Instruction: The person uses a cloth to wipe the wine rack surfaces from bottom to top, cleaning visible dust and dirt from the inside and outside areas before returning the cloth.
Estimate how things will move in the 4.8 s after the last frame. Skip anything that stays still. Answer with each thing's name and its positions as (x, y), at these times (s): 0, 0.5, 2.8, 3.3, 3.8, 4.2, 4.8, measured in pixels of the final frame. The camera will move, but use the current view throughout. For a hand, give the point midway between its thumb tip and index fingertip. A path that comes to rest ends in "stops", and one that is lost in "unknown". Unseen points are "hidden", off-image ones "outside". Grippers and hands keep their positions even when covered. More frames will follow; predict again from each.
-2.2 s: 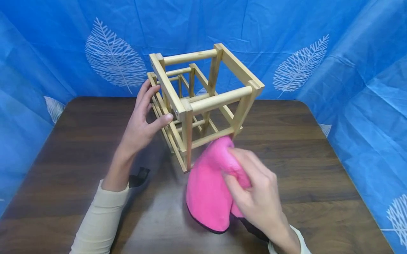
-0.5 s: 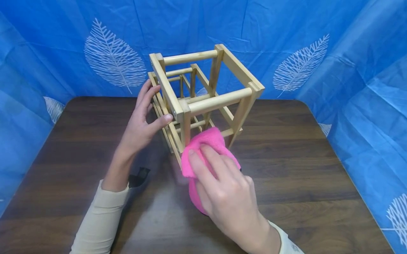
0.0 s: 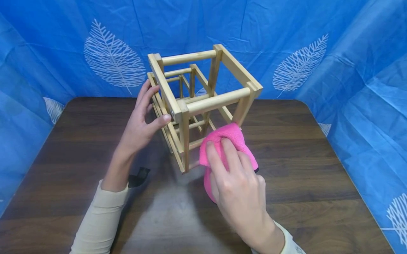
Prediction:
pink microfiber cloth: (225, 157) (216, 170) (231, 129) (249, 133) (286, 114) (260, 117) (235, 147)
right hand: (215, 153) (235, 148) (225, 132) (279, 121) (316, 100) (267, 105) (245, 134)

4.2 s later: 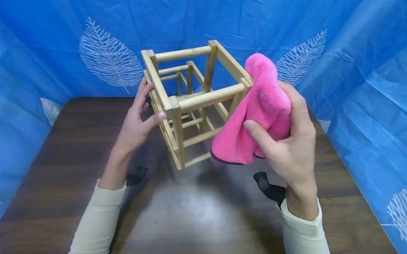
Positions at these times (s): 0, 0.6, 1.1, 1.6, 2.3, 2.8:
wooden wine rack: (193, 105) (189, 105) (186, 109) (173, 112) (180, 98) hidden
pink microfiber cloth: (256, 114) (232, 145) (226, 158) (207, 178) (173, 162) hidden
left hand: (160, 95) (156, 90) (155, 108) (141, 104) (131, 89) unknown
right hand: (263, 102) (242, 131) (236, 143) (218, 163) (189, 153) unknown

